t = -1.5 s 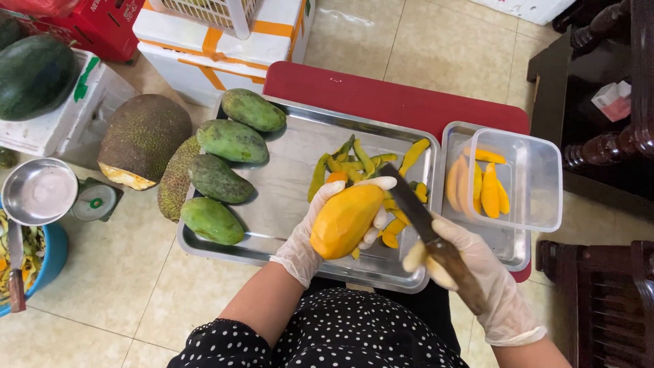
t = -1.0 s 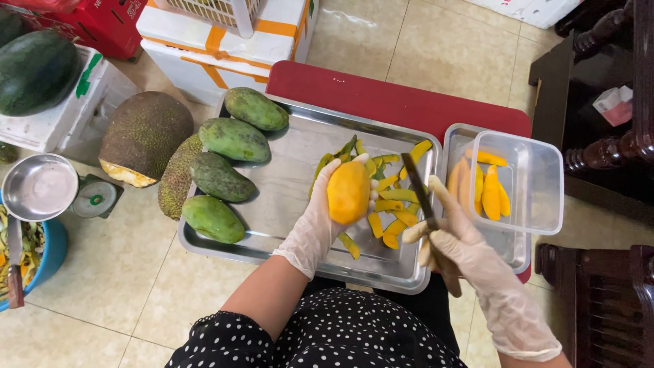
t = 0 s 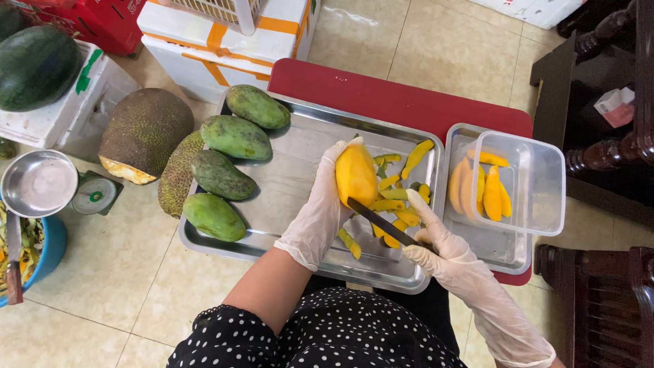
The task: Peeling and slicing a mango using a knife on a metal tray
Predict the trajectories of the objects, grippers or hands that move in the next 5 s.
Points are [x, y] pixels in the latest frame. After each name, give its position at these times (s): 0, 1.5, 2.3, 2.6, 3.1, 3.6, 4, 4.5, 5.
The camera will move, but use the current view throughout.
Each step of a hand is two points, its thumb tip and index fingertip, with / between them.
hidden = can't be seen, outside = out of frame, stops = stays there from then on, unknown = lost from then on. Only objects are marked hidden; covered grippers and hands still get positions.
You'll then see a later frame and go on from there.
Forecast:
dark-bladed knife with wooden handle: [401, 236] [395, 220] [404, 212] [403, 210] [403, 209] [404, 207] [402, 207] [408, 208] [411, 210]
peeled mango: [357, 177] [380, 187] [381, 191] [381, 191] [381, 196] [380, 196] [378, 201] [380, 201] [381, 210]
left hand: [341, 148]/[361, 148] [368, 146]/[379, 145] [380, 150]/[391, 158] [381, 145]/[391, 160] [381, 153]/[389, 165] [380, 159]/[386, 170] [379, 165]/[386, 173] [379, 169]/[384, 176] [386, 176]/[391, 183]
right hand: [407, 248]/[413, 193] [389, 228]/[400, 176] [390, 220]/[400, 170] [392, 216]/[400, 175] [385, 212]/[395, 169] [397, 215]/[401, 170] [389, 207]/[399, 171] [398, 214]/[405, 180] [403, 214]/[405, 176]

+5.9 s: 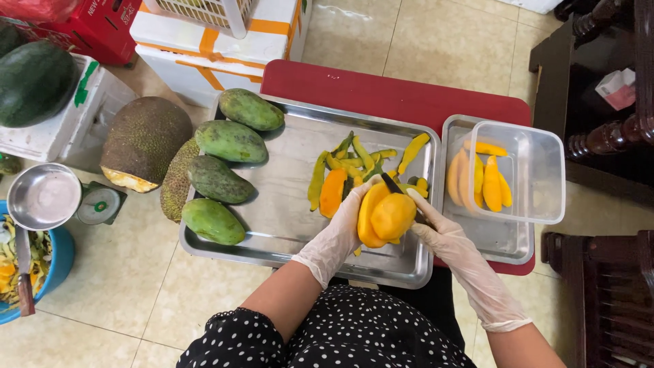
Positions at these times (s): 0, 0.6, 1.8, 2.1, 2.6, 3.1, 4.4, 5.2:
dark-bladed knife with wooden handle: [414, 212] [434, 220] [400, 237] [403, 235] [399, 213] [406, 202] [413, 195] [412, 189]
peeled mango: [376, 216] [361, 219] [351, 167] [353, 164] [364, 170] [379, 189] [378, 199] [381, 207]
large rounded mango piece: [393, 216] [404, 227] [358, 223] stops
left hand: [379, 176]/[395, 183] [362, 186]/[374, 183] [338, 133]/[357, 123] [338, 130]/[359, 119] [357, 126]/[369, 130] [371, 149]/[387, 145] [384, 159]/[396, 167] [385, 168]/[399, 179]
right hand: [409, 223]/[409, 190] [427, 237]/[434, 200] [407, 256]/[414, 202] [406, 251]/[415, 199] [399, 228]/[403, 182] [400, 211]/[404, 168] [408, 205]/[412, 163] [404, 205]/[404, 167]

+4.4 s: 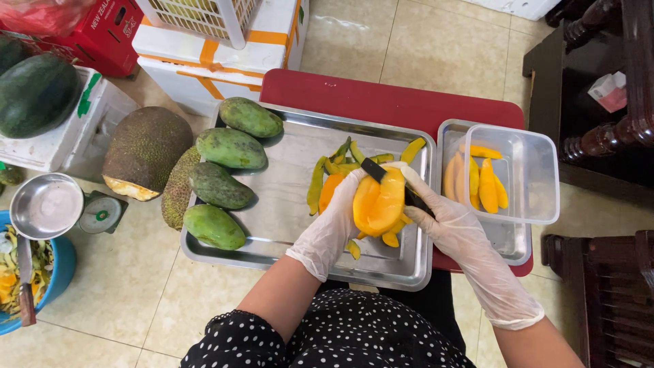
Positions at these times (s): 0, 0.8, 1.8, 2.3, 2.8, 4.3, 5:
dark-bladed knife with wooden handle: [411, 197] [410, 192] [415, 170] [422, 192] [519, 157] [412, 223] [401, 215]
peeled mango: [377, 202] [380, 210] [375, 208] [381, 208] [376, 192] [372, 153] [386, 152]
long mango slice: hidden hidden [393, 193] [402, 196] [492, 166] [473, 185] [473, 185]
left hand: [382, 162]/[394, 170] [383, 171]/[397, 182] [375, 169]/[393, 172] [394, 165]/[399, 166] [365, 161]/[373, 169] [354, 127]/[357, 134] [373, 127]/[379, 131]
right hand: [406, 207]/[409, 166] [403, 207]/[402, 170] [427, 192]/[414, 144] [404, 206]/[419, 170] [494, 179]/[537, 132] [419, 234]/[412, 196] [401, 226]/[415, 182]

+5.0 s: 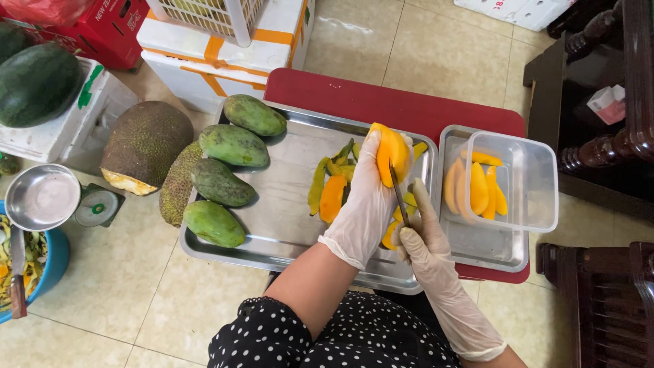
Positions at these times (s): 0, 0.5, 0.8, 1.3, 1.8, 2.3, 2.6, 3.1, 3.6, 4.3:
dark-bladed knife with wooden handle: [405, 217] [422, 211] [409, 219] [408, 214] [414, 208] [420, 203] [417, 200] [414, 200] [414, 195] [415, 192]
peeled mango: [390, 154] [413, 161] [405, 177] [403, 186] [402, 192] [404, 190] [398, 195] [390, 198] [389, 194] [389, 203]
left hand: [379, 129]/[383, 133] [400, 127]/[400, 113] [413, 132]/[410, 124] [412, 150]/[410, 137] [407, 149]/[409, 138] [394, 149]/[408, 142] [406, 162]/[420, 153] [387, 159]/[413, 155] [381, 152]/[415, 150] [375, 153]/[412, 156]
right hand: [404, 228]/[419, 185] [424, 232]/[444, 184] [406, 236]/[421, 182] [409, 224]/[422, 167] [411, 221]/[418, 168] [417, 214]/[420, 168] [410, 209]/[411, 170] [408, 208]/[411, 169] [400, 205]/[405, 165] [398, 208]/[403, 163]

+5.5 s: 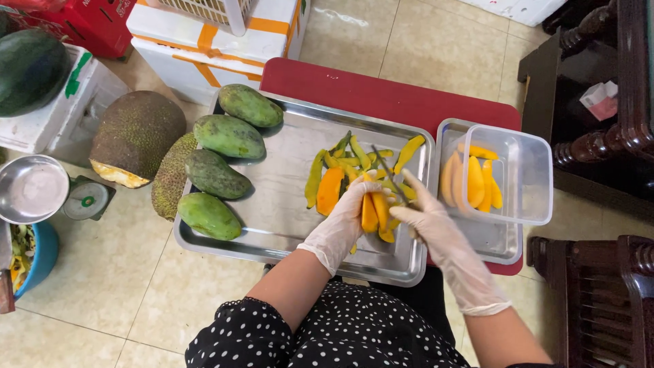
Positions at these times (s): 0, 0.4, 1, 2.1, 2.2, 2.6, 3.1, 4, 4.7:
dark-bladed knife with wooden handle: [403, 198] [408, 211] [412, 213] [386, 227] [383, 231] [386, 227] [385, 221] [383, 182] [387, 175]
peeled mango: [372, 211] [377, 222] [369, 228] [342, 159] [341, 155] [339, 152] [344, 151] [360, 157] [362, 152]
thick mango wedge: [383, 211] [388, 221] [396, 224] stops
left hand: [382, 184]/[374, 172] [390, 201]/[381, 179] [382, 203]/[380, 181] [334, 128]/[343, 115] [333, 123]/[342, 111] [330, 116]/[343, 104] [337, 115]/[350, 102] [358, 120]/[374, 106] [358, 115]/[371, 100]
right hand: [390, 209]/[404, 168] [392, 221]/[405, 186] [402, 227]/[417, 193] [393, 249]/[402, 197] [389, 254]/[396, 199] [391, 247]/[399, 196] [387, 234]/[395, 188] [384, 192]/[385, 153] [385, 188]/[388, 150]

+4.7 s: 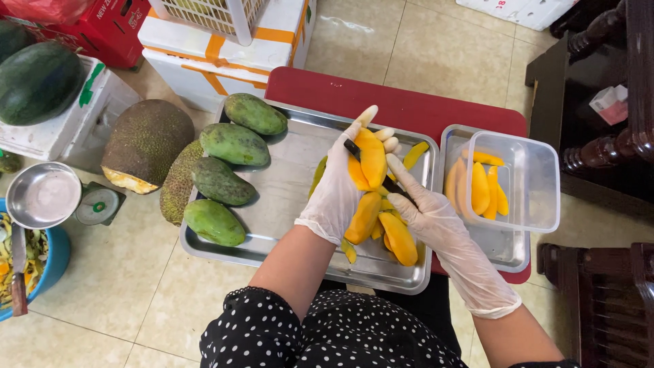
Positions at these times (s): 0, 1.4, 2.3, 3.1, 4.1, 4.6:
dark-bladed knife with wooden handle: [390, 184] [424, 158] [424, 163] [423, 172] [415, 176] [444, 165]
peeled mango: [366, 160] [389, 165] [383, 179] [373, 193] [376, 211] [381, 208]
curved mango slice: [373, 159] [409, 149] [407, 161] [403, 185] [400, 199] [403, 193]
left hand: [362, 124]/[375, 109] [391, 147]/[397, 128] [399, 157]/[399, 143] [395, 182]/[402, 169] [405, 185]/[401, 179] [406, 181]/[399, 175]
right hand: [388, 197]/[391, 159] [420, 168]/[429, 135] [415, 178]/[426, 132] [413, 184]/[415, 151] [411, 189]/[407, 158] [423, 175]/[437, 142]

